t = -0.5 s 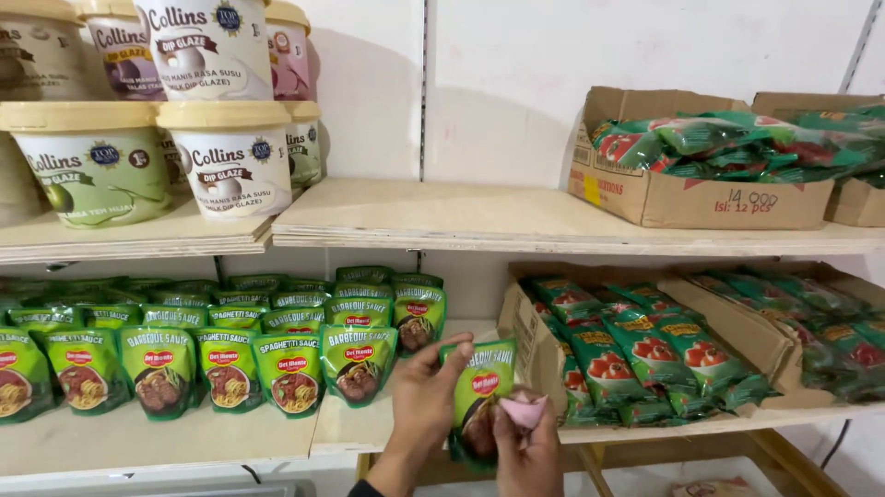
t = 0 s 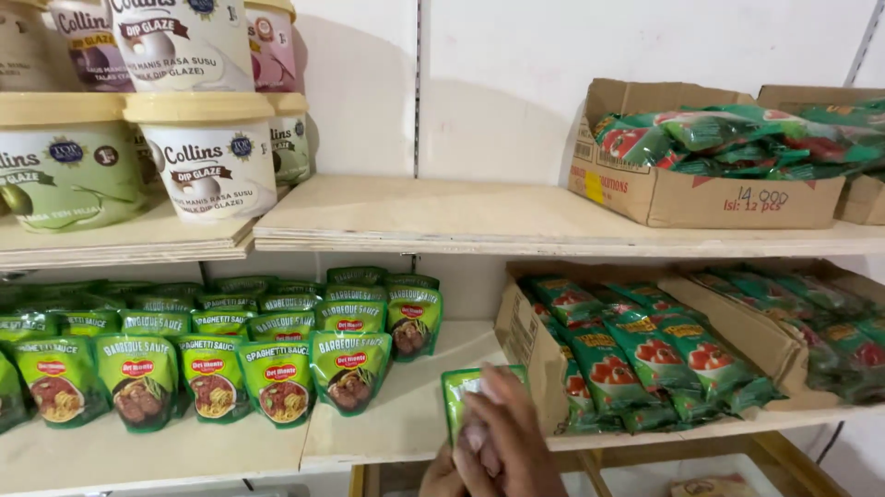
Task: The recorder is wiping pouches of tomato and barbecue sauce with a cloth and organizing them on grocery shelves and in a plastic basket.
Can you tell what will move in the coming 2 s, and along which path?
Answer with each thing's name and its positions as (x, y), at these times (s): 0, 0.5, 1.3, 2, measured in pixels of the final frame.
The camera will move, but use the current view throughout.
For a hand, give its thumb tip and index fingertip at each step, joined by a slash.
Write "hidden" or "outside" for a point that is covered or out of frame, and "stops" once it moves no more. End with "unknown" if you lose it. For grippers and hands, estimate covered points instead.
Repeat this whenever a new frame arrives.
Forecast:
green barbecue sauce pouch: (483, 411) (491, 379) (494, 130) (493, 126)
pink cloth: (477, 436) (470, 378) (507, 70) (465, 115)
left hand: (470, 449)/(481, 419) (469, 393)/(491, 391) (473, 89)/(515, 105) (443, 92)/(484, 104)
right hand: (457, 455)/(468, 400) (478, 395)/(476, 350) (517, 100)/(505, 56) (471, 133)/(463, 107)

